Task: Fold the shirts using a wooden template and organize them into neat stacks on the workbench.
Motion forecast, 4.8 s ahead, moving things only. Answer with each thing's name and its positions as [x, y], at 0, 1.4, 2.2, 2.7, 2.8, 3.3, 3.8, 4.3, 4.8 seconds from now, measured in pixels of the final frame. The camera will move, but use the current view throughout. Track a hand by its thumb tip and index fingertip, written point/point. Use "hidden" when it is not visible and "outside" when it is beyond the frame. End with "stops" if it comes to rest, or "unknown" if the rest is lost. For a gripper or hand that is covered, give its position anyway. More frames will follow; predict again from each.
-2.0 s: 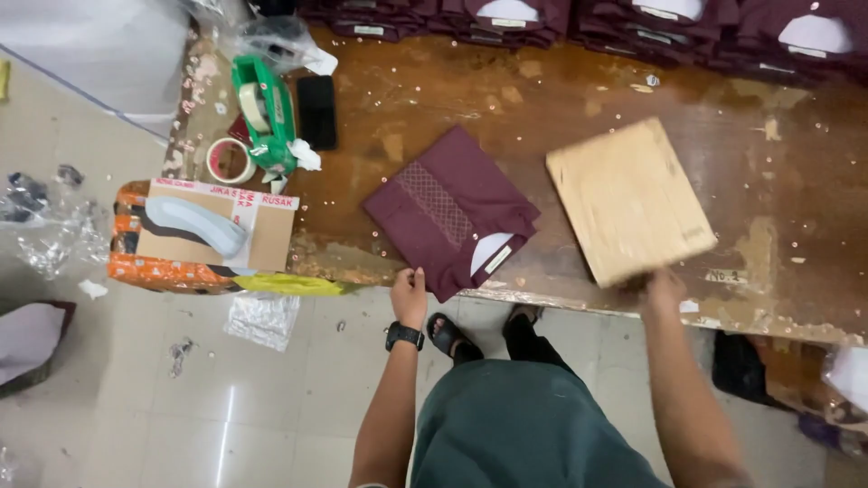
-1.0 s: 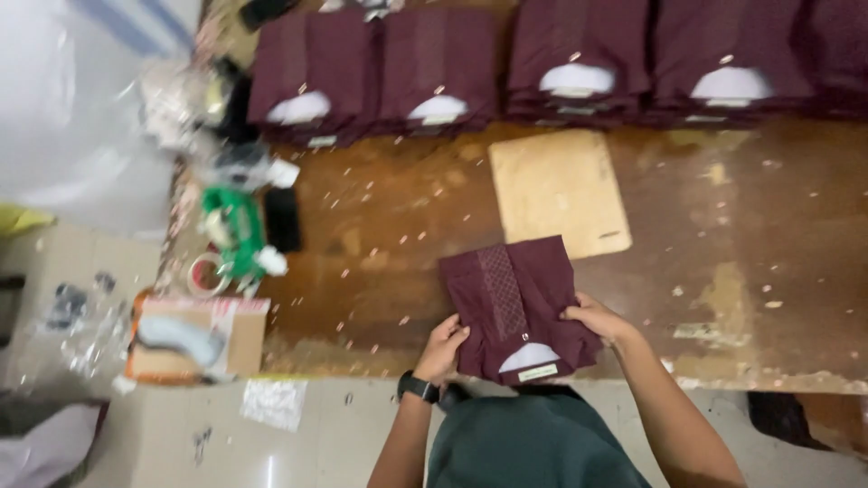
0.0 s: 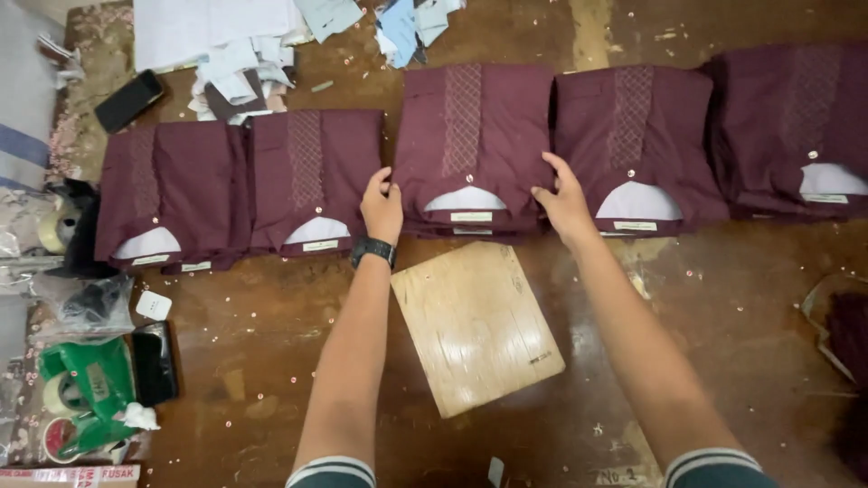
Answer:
maroon shirt: [475, 144] hidden hidden hidden hidden [611, 187] stops
maroon shirt: hidden outside outside outside outside outside outside [456, 354] [425, 322]
left hand: [393, 186]/[388, 170] outside outside outside outside outside outside [284, 393]/[288, 387] [346, 294]/[349, 273]
right hand: [536, 186]/[543, 154] outside outside outside outside outside outside [408, 229]/[415, 198] [488, 386]/[511, 368]

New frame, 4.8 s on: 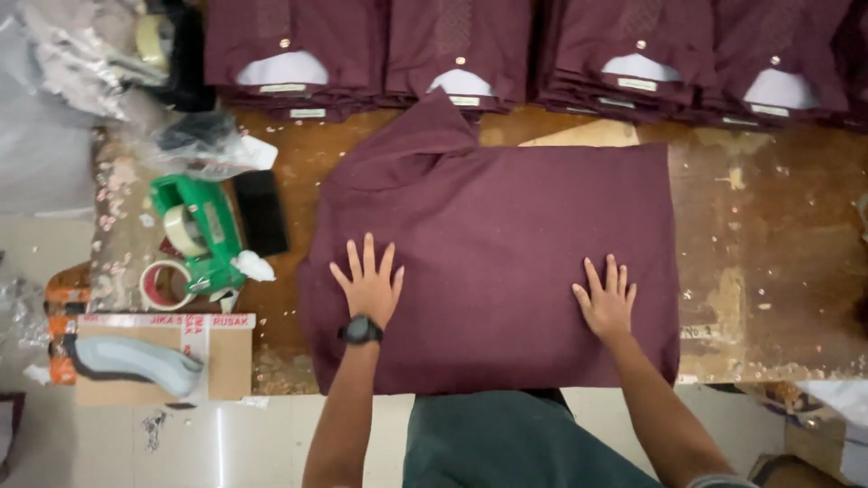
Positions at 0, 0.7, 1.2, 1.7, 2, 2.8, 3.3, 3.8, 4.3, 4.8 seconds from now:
wooden folding board: [590, 134] [590, 134] [713, 207] [547, 262] [439, 299] [370, 282] stops
maroon shirt: [495, 258] [507, 262] [544, 284] [504, 296] [508, 295] [508, 295] [522, 304] [544, 328] [535, 322] [527, 268]
left hand: [401, 268]/[393, 245] [563, 281]/[559, 252] [584, 298]/[567, 264] [408, 331]/[400, 316] [312, 375]/[308, 357] [274, 377]/[249, 366] [374, 427]/[367, 410] [379, 445]/[370, 424] [360, 459]/[335, 437] [348, 280]/[332, 263]
right hand: [576, 288]/[587, 262] [651, 210]/[660, 212] [768, 253]/[778, 249] unknown

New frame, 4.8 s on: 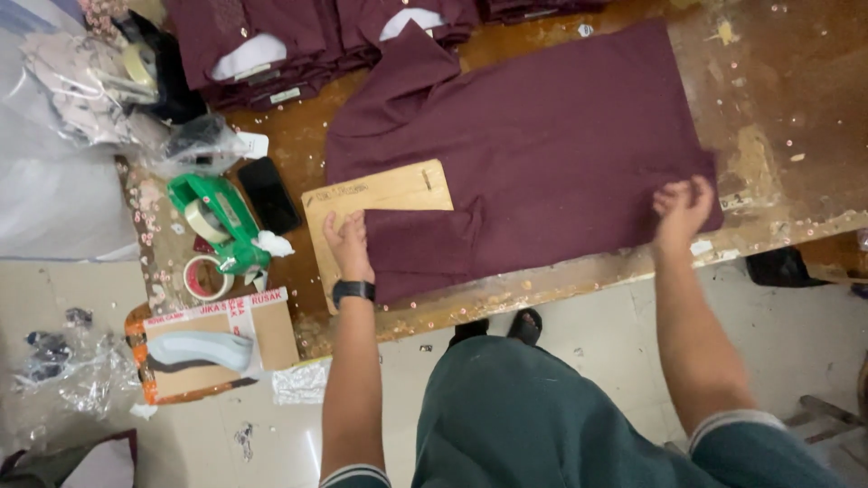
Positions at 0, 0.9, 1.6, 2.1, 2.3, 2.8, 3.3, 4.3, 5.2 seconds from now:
maroon shirt: [522, 169] [515, 175] [523, 169] [520, 196] [523, 199] [530, 201] [541, 191] [491, 209] [475, 217]
left hand: [351, 219]/[335, 211] [405, 168]/[399, 152] [374, 180]/[371, 184] [375, 227]/[352, 216] [381, 240]/[374, 227] [481, 235]/[470, 212] [616, 211]/[598, 190] [636, 228]/[620, 232] [622, 258]/[588, 233]
right hand: [678, 192]/[684, 186] [657, 93]/[670, 71] [671, 123]/[668, 104] [538, 187]/[538, 170] [464, 199]/[459, 181] [515, 203]/[509, 178] [733, 128]/[745, 105] [598, 130]/[592, 113] [612, 184]/[600, 187]

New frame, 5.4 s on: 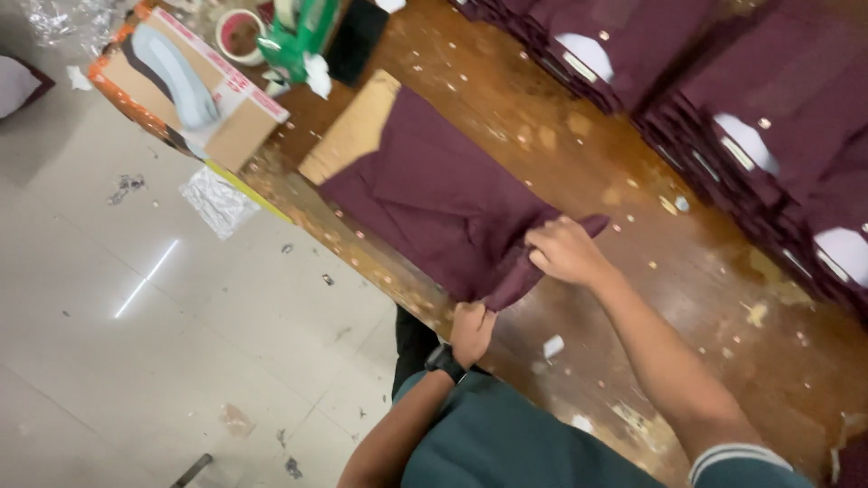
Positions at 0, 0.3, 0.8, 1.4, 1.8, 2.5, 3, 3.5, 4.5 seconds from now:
wooden folding board: [353, 130] [353, 130] [354, 127] [453, 259] [469, 263] [605, 307] [656, 270] stops
maroon shirt: [448, 206] [408, 173] [400, 167] [411, 179] [421, 191] [430, 193] [408, 177] [479, 215] [536, 289]
left hand: [489, 307]/[497, 298] [362, 199]/[358, 214] [322, 179]/[319, 188] [373, 270]/[379, 255] [386, 272]/[382, 264] [394, 253]/[400, 271] [352, 217]/[346, 215] [417, 209]/[417, 191] [477, 278]/[475, 254]
right hand: [530, 252]/[530, 250] [370, 133]/[377, 137] [404, 104]/[419, 91] [510, 196]/[492, 186] [478, 270]/[477, 270] [650, 366]/[654, 366] [477, 180]/[500, 176] [514, 238]/[519, 236] [574, 316]/[579, 307]

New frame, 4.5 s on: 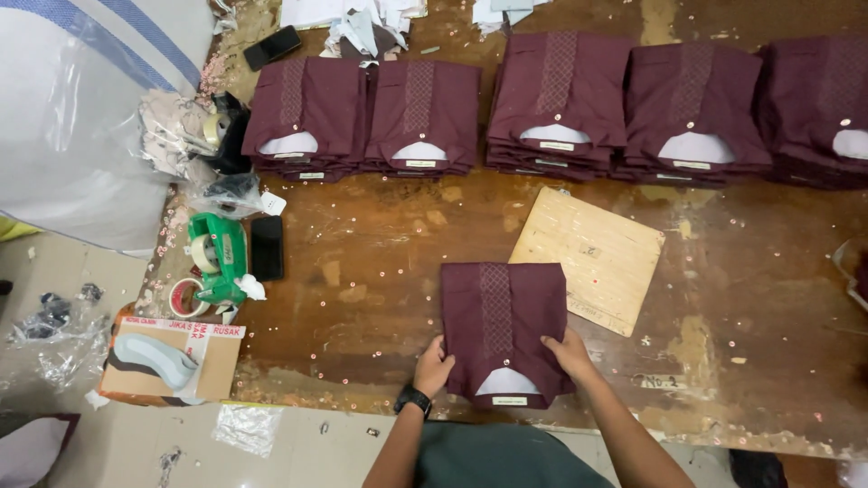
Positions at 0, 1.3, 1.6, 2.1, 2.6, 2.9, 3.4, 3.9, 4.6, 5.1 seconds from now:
maroon shirt: [505, 332] [522, 273] [588, 83] [576, 83] [574, 99] stops
left hand: [453, 356]/[443, 338] [475, 262]/[479, 240] [504, 100]/[507, 78] [510, 100]/[507, 93] [485, 194]/[480, 180] [478, 333]/[481, 311] [458, 382]/[456, 360] outside outside outside
right hand: [542, 335]/[545, 323] [549, 256]/[554, 243] [622, 85]/[645, 68] [615, 102]/[638, 71] [573, 250]/[584, 233] [515, 373]/[513, 343] [505, 377]/[504, 344] [454, 468]/[440, 444] outside outside

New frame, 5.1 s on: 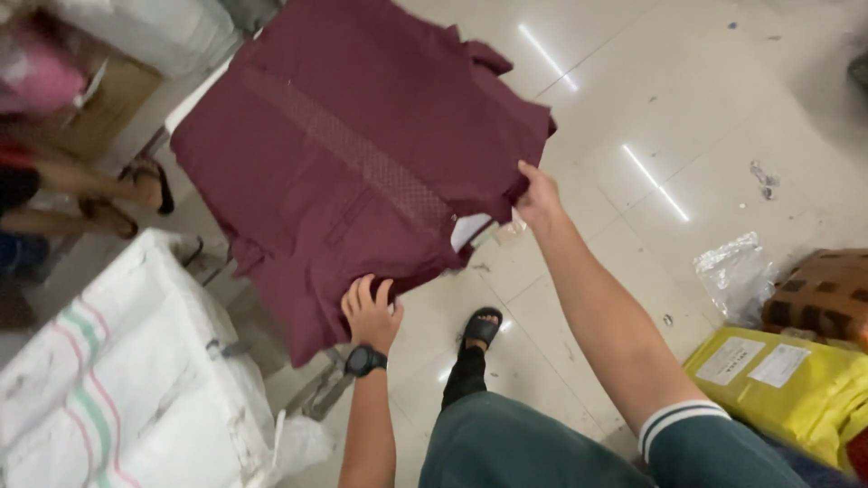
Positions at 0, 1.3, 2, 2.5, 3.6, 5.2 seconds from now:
maroon shirt: [359, 156] outside outside outside outside outside
left hand: [394, 296]/[390, 282] outside outside outside outside outside
right hand: [516, 155]/[518, 157] outside outside outside outside outside

